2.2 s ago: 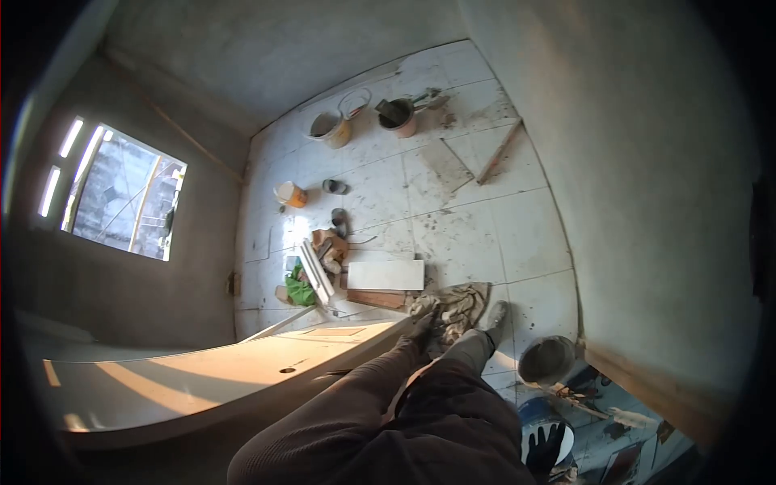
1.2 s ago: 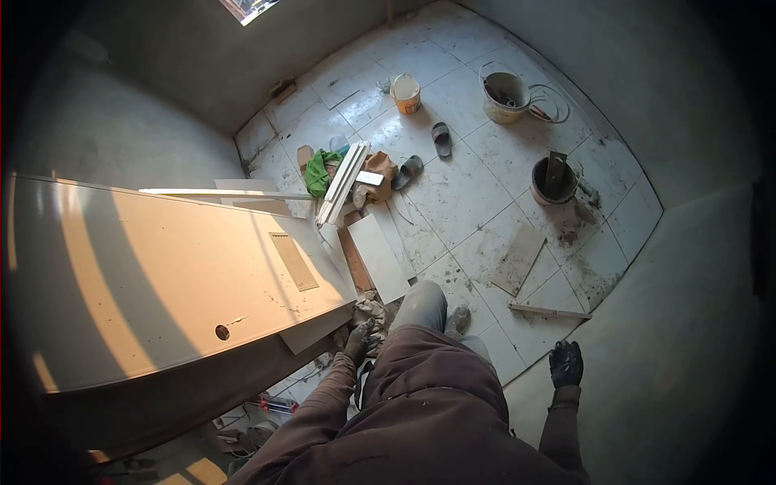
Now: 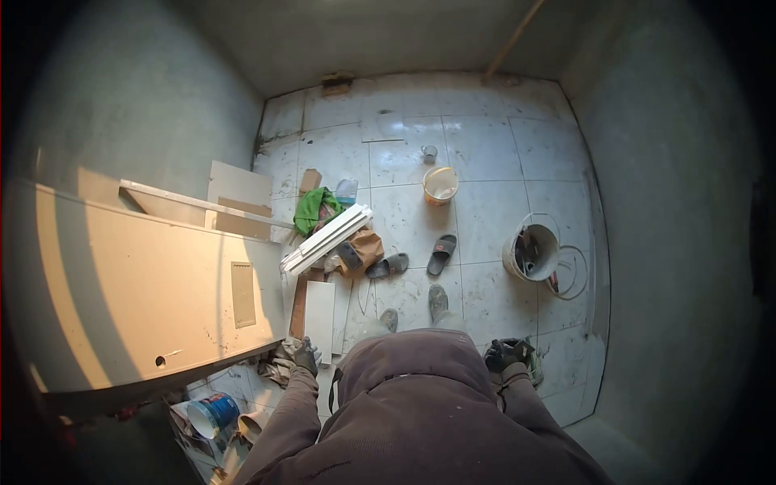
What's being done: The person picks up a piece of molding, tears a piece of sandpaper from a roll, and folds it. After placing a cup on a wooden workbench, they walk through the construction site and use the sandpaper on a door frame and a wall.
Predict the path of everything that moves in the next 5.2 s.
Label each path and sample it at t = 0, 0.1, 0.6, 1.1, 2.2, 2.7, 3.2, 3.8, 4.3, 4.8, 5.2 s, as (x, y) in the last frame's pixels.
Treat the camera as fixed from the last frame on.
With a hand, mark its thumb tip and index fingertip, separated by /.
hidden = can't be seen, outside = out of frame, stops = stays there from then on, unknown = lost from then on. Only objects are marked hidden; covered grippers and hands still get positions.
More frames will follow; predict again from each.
bundle of white molding strips: (326, 239) (326, 239) (326, 239) (326, 239) (321, 240) (318, 241) (300, 257) (301, 302) (316, 310) (315, 304) (314, 303)
left hand: (306, 337)/(313, 339) (321, 375)/(331, 377) (359, 383)/(363, 378) (318, 368)/(327, 365) (304, 259)/(305, 263) (300, 253)/(302, 259) (287, 279)/(285, 277) (294, 341)/(295, 337) (322, 344)/(322, 342) (318, 337)/(322, 333) (319, 335)/(334, 331)
right hand: (490, 345)/(488, 346) (512, 310)/(510, 314) (488, 271)/(488, 278) (406, 240)/(412, 228) (331, 223)/(338, 214) (333, 224)/(334, 214) (315, 242)/(307, 234) (289, 224)/(286, 218) (314, 239)/(312, 240) (313, 246)/(309, 243) (315, 247)/(313, 247)

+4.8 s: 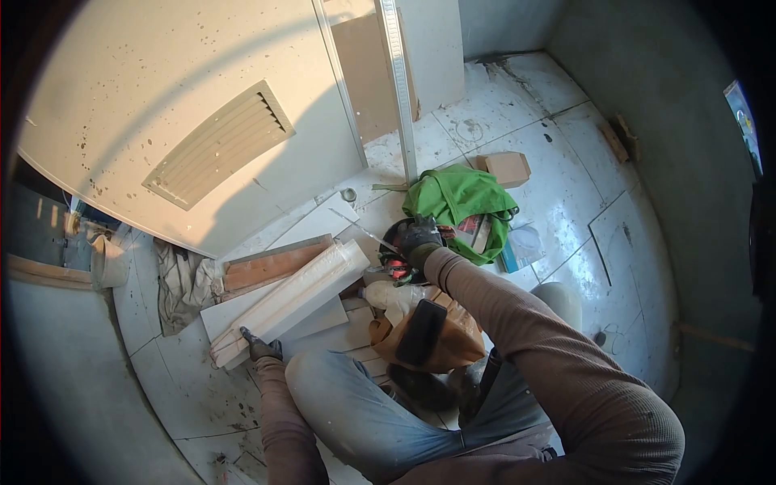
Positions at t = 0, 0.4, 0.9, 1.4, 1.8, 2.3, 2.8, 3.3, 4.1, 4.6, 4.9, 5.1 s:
roll of red sandpaper: hidden hidden hidden hidden (403, 241) (397, 278) (373, 268) (367, 277) (357, 275) (357, 281) (368, 270) (362, 273)
left hand: (240, 329)/(255, 324) (245, 329)/(270, 341) (261, 384)/(276, 369) (238, 401)/(247, 383) (205, 378)/(220, 345) (357, 260)/(383, 247) (390, 267)/(377, 241) (357, 262)/(369, 247) (337, 264)/(353, 242) (335, 277)/(350, 252) (355, 259)/(367, 240) (370, 256)/(364, 234)
right hand: (401, 247)/(403, 233) (400, 251)/(397, 244) (396, 253)/(401, 243) (404, 257)/(399, 242) (406, 250)/(403, 223) (411, 279)/(393, 229) (390, 272)/(385, 249) (411, 239)/(414, 241) (401, 247)/(403, 202) (401, 249)/(393, 240) (399, 245)/(396, 232) (398, 251)/(400, 240)

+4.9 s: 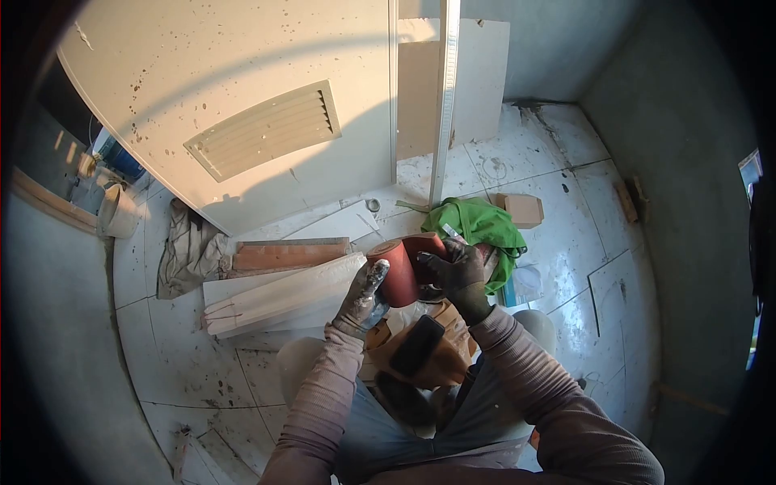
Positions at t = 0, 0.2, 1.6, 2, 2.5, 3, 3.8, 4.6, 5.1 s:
roll of red sandpaper: (393, 273) (387, 273) (372, 295) (370, 299) (377, 302) (370, 309) (375, 307) (358, 308) (363, 311)
red utility knife: (455, 235) (455, 235) (455, 235) (454, 252) (279, 336) (239, 313) (232, 298) (411, 291) (403, 297)
left hand: (380, 261)/(392, 248) (394, 262)/(390, 242) (373, 257)/(369, 263) (369, 262)/(366, 261) (390, 268)/(381, 267) (382, 285)/(380, 279) (378, 273)/(373, 269) (358, 265)/(354, 264) (357, 268)/(354, 264)
right hand: (423, 256)/(421, 245) (421, 261)/(424, 252) (468, 226)/(478, 226) (459, 240)/(471, 239) (423, 274)/(418, 264) (422, 283)/(420, 273) (421, 268)/(431, 265) (432, 267)/(428, 263) (423, 284)/(418, 269)

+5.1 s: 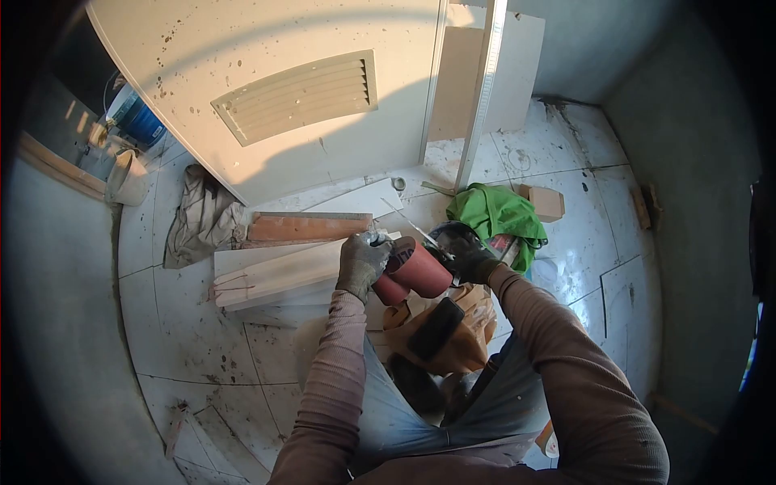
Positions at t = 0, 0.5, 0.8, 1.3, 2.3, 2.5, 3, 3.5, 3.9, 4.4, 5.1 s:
roll of red sandpaper: (389, 287) (387, 265) (397, 289) (395, 286) hidden hidden (404, 279) (408, 274) (411, 271) (414, 268) (398, 284)
red utility knife: (452, 267) (481, 240) (446, 293) (439, 267) (444, 283) (448, 288) (447, 289) (438, 287) (439, 282) (439, 280) (445, 234)
left hand: (388, 242)/(383, 238) (374, 237)/(377, 233) (395, 259)/(389, 254) (403, 246)/(398, 246) (413, 246)/(411, 240) (412, 247)/(410, 243) (404, 245)/(404, 236) (407, 242)/(405, 235) (411, 244)/(410, 238) (403, 237)/(402, 231) (406, 250)/(406, 245)
right hand: (446, 266)/(441, 251) (484, 214)/(471, 214) (455, 273)/(432, 262) (438, 252)/(431, 248) (431, 256)/(429, 245) (440, 260)/(429, 245) (435, 250)/(420, 234) (429, 247)/(420, 235) (432, 247)/(424, 240) (430, 253)/(417, 239) (445, 243)/(441, 222)

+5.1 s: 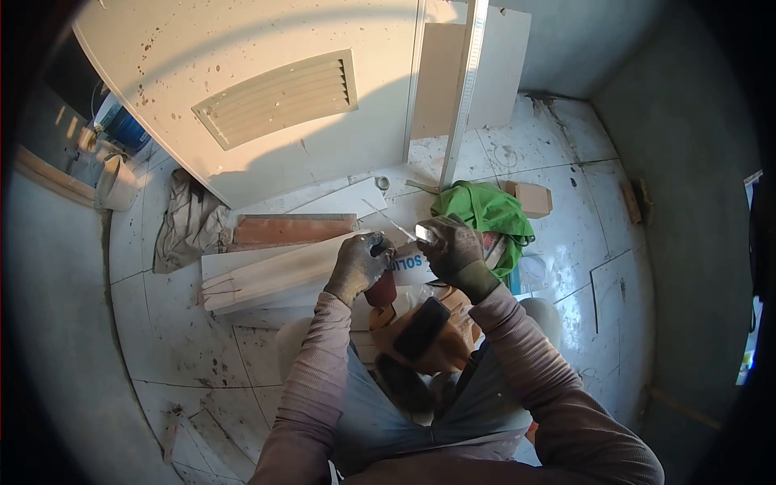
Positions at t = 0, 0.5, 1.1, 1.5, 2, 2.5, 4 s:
roll of red sandpaper: (380, 286) (387, 293) (392, 292) (367, 284) (379, 274) (390, 269) (452, 260)
cut piece of red sandpaper: hidden hidden hidden (437, 276) (453, 254) (453, 254) (503, 222)
red utility knife: (426, 235) (413, 260) (426, 273) (488, 265) (518, 223) (453, 316) hidden
left hand: (387, 251)/(387, 246) (393, 257)/(391, 258) (393, 263)/(398, 260) (358, 248)/(360, 249) (372, 242)/(381, 239) (376, 241)/(387, 241) (452, 235)/(435, 227)
right hand: (426, 243)/(421, 222) (418, 263)/(411, 250) (431, 267)/(418, 264) (467, 262)/(465, 257) (497, 220)/(506, 200) (451, 270)/(435, 282) (513, 221)/(502, 203)

